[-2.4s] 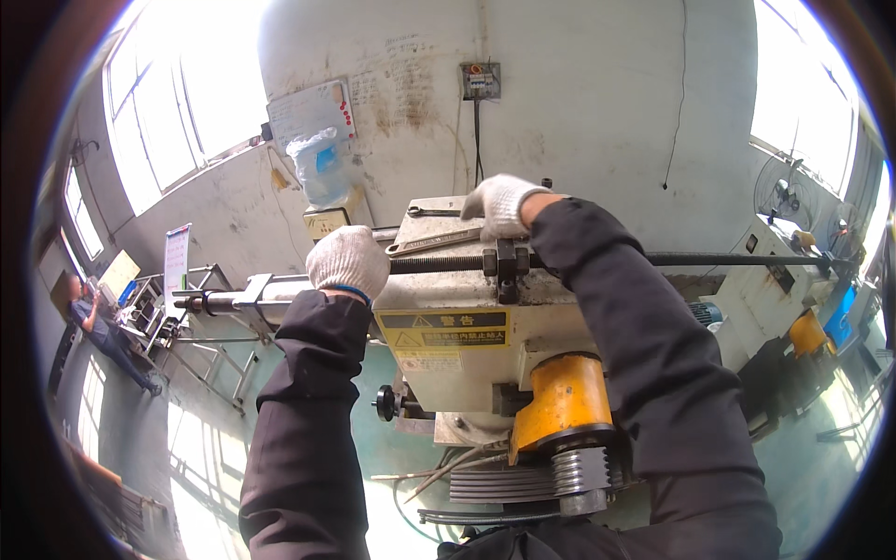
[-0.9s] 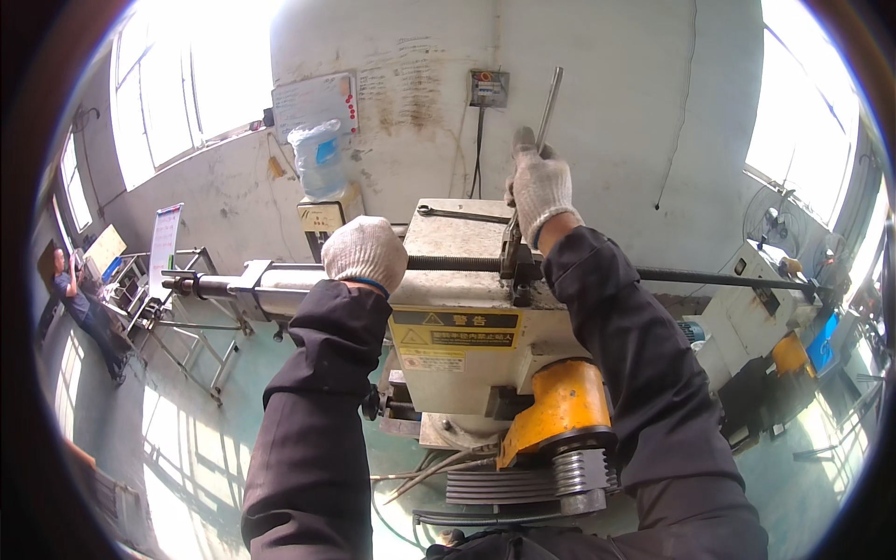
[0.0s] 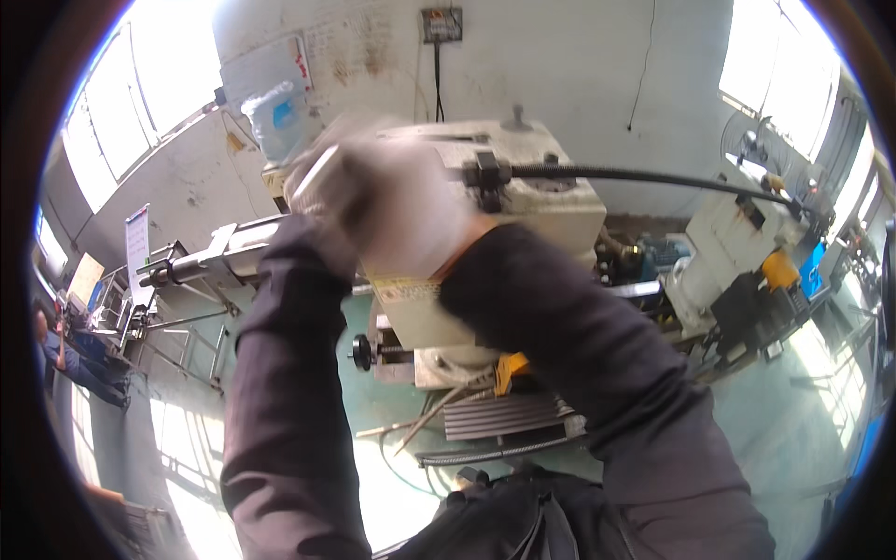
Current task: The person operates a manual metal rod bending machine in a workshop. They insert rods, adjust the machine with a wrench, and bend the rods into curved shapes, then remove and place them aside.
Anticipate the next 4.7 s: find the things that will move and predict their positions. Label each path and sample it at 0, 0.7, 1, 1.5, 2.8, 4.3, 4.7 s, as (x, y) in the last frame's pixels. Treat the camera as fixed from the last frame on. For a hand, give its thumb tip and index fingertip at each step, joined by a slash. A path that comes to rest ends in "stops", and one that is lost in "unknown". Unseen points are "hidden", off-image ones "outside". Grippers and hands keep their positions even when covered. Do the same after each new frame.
large silver adjustable wrench: (336, 171) (562, 102) (526, 109) (497, 69) hidden hidden hidden
green tape measure: hidden hidden hidden hidden (586, 505) (706, 440) (648, 442)
left hand: (360, 174)/(358, 176) (363, 177)/(356, 185) (363, 178)/(358, 185) (361, 178)/(358, 183) (592, 515)/(598, 464) (652, 442)/(640, 452) (636, 442)/(634, 447)
right hand: (475, 74)/(477, 42) (604, 12)/(599, 49) (528, 25)/(535, 32) (443, 22)/(463, 41) (594, 507)/(586, 503) (797, 323)/(795, 319) (793, 325)/(789, 326)

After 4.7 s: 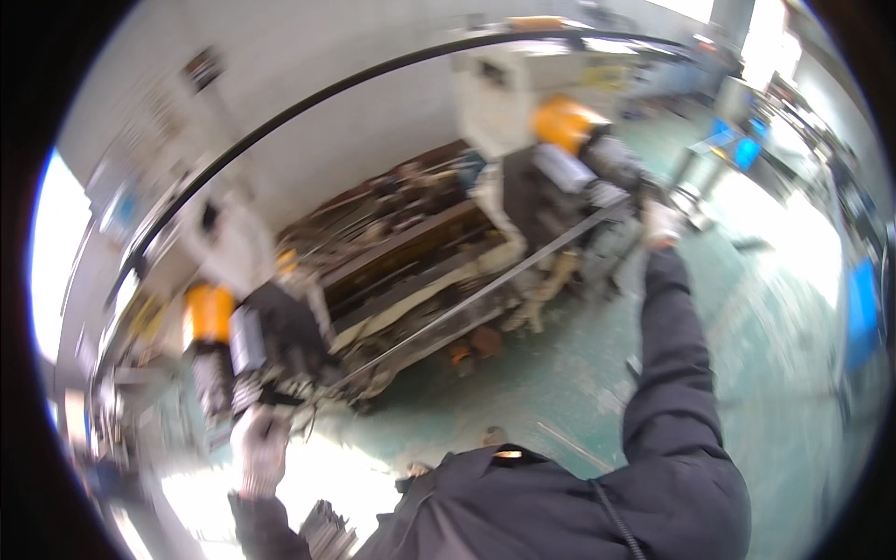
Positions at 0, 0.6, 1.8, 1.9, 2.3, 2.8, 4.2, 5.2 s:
green tape measure: (273, 423) (231, 421) (252, 382) (252, 380) (251, 378) (253, 376) (285, 495) (189, 476)
left hand: (280, 421)/(278, 427) (222, 427)/(218, 428) (223, 416)/(221, 418) (223, 416)/(220, 417) (224, 417)/(222, 414) (224, 417)/(221, 415) (271, 482)/(275, 481) (181, 462)/(188, 461)
right hand: (655, 191)/(654, 193) (661, 169)/(662, 173) (655, 160)/(652, 159) (656, 179)/(658, 169) (648, 169)/(650, 165) (657, 160)/(655, 166) (216, 396)/(212, 376) (108, 385)/(104, 380)

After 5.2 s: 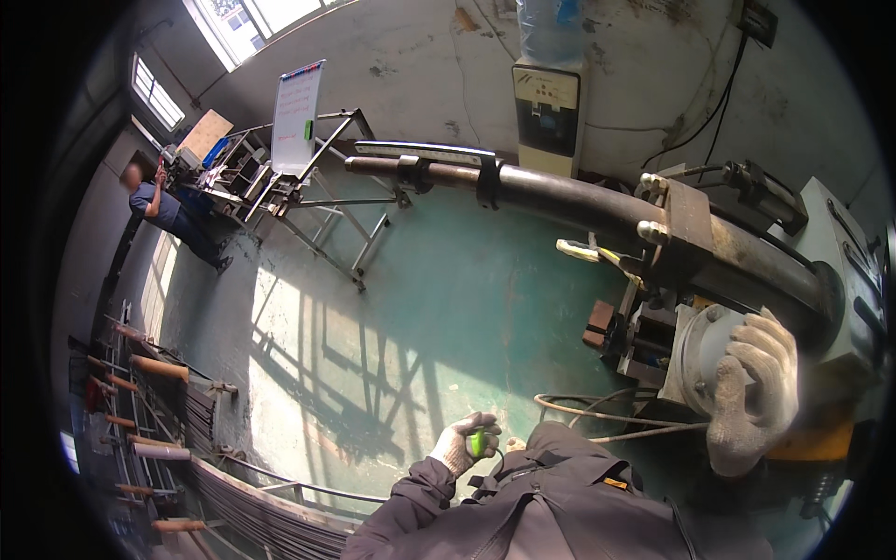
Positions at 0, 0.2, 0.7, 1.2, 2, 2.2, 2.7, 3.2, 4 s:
black combination wrench: hidden hidden hidden hidden (854, 234) (854, 234) (854, 234) (844, 223) (627, 217)
green tape measure: (477, 444) (451, 404) (395, 298) (414, 200) (510, 175) (548, 151) (599, 167) (631, 177) (641, 175)
left hand: (477, 414)/(491, 419) (450, 382)/(465, 381) (408, 272)/(410, 280) (430, 194)/(427, 201) (503, 177)/(512, 177) (548, 155)/(550, 157) (610, 172)/(607, 175) (638, 182)/(638, 189) (648, 180)/(648, 187)
right hand: (726, 367)/(733, 352) (533, 232)/(545, 203) (500, 154)/(533, 172) (510, 183)/(543, 191) (475, 328)/(493, 328) (554, 213)/(558, 225) (824, 190)/(840, 211) (825, 213)/(829, 228) (610, 210)/(601, 219)

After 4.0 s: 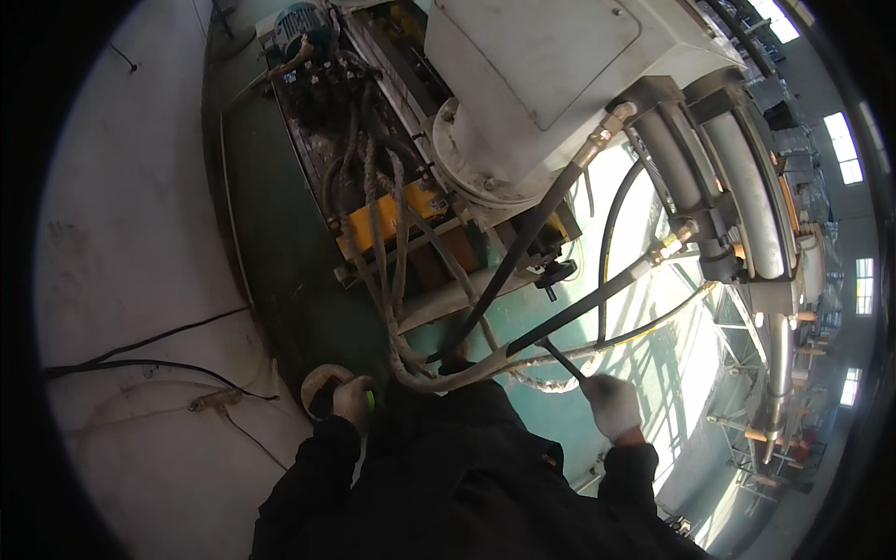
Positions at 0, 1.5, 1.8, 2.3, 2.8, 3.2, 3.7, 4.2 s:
black combination wrench: (566, 363) (487, 251) (487, 259) (494, 233) (487, 239) (488, 258) (493, 232) (486, 232)
green tape measure: (370, 400) (380, 423) (383, 424) (396, 419) (394, 427) (389, 433) (394, 417) (392, 424)
left hand: (368, 389)/(370, 380) (372, 405)/(380, 410) (378, 408)/(384, 413) (387, 400)/(390, 406) (385, 409)/(392, 416) (383, 415)/(389, 423) (389, 398)/(392, 404) (385, 406)/(389, 413)
right hand: (584, 382)/(586, 380) (500, 269)/(505, 272) (493, 279)/(499, 280) (504, 236)/(509, 236) (501, 248)/(504, 248) (490, 273)/(497, 275) (506, 234)/(512, 235) (497, 234)/(503, 236)

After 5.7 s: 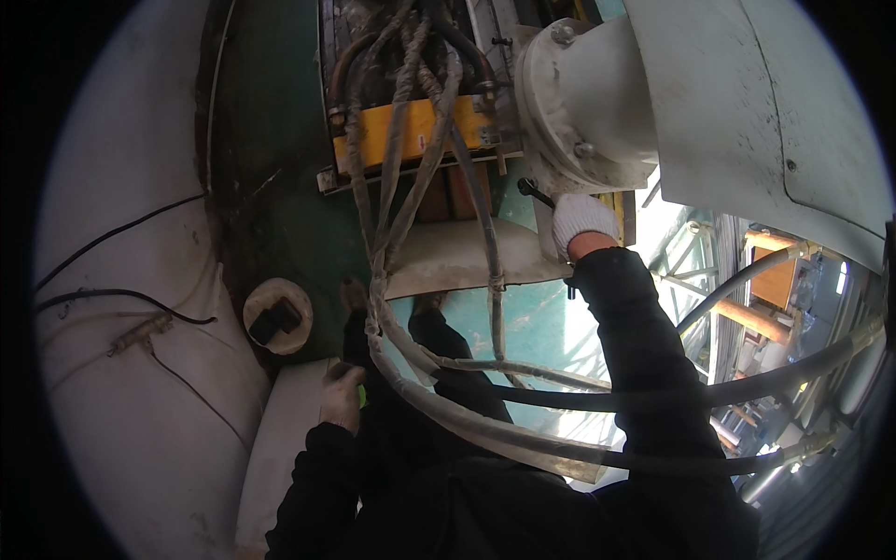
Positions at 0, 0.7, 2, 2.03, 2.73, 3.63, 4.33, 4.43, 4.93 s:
black combination wrench: (550, 203) (540, 236) (544, 224) (548, 223) (550, 202) (548, 205) (527, 219) (526, 219) (551, 202)
right hand: (564, 207)/(563, 210) (543, 255)/(549, 258) (543, 242)/(552, 241) (547, 240)/(556, 238) (560, 209)/(565, 212) (555, 211)/(565, 214) (521, 233)/(528, 239) (522, 234)/(528, 238) (561, 212)/(573, 214)

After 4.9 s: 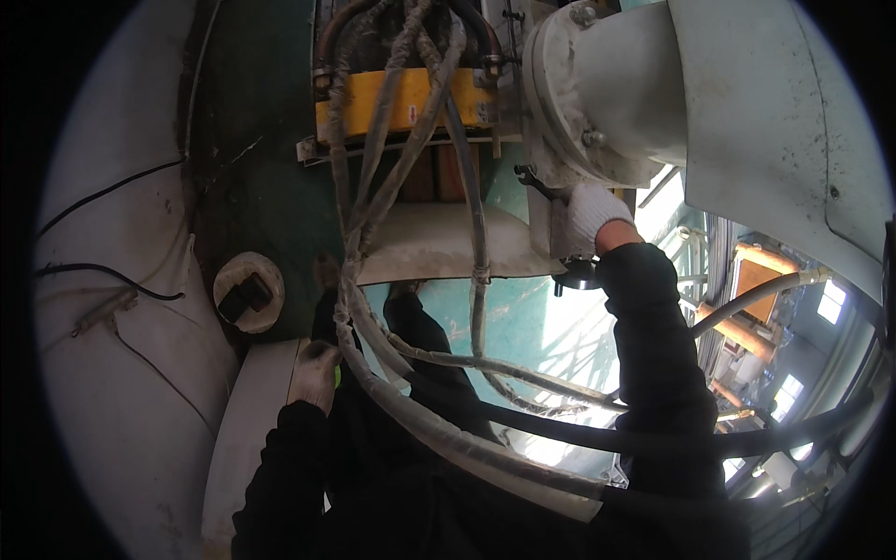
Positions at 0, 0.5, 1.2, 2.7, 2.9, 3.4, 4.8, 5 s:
black combination wrench: (549, 192) (546, 189) (515, 206) (539, 198) (537, 199) (515, 205) (525, 208) (533, 201)
left hand: (335, 353)/(336, 355) (327, 354)/(329, 358) (328, 346)/(326, 350) (328, 343)/(329, 347) (336, 348)/(331, 348) (323, 346)/(321, 342) (332, 338)/(332, 341) (331, 337)/(330, 339)
right hand: (559, 204)/(571, 207) (554, 194)/(564, 197) (502, 222)/(509, 221) (541, 208)/(550, 215) (536, 210)/(549, 218) (504, 210)/(509, 221) (524, 218)/(531, 227) (536, 218)/(540, 225)

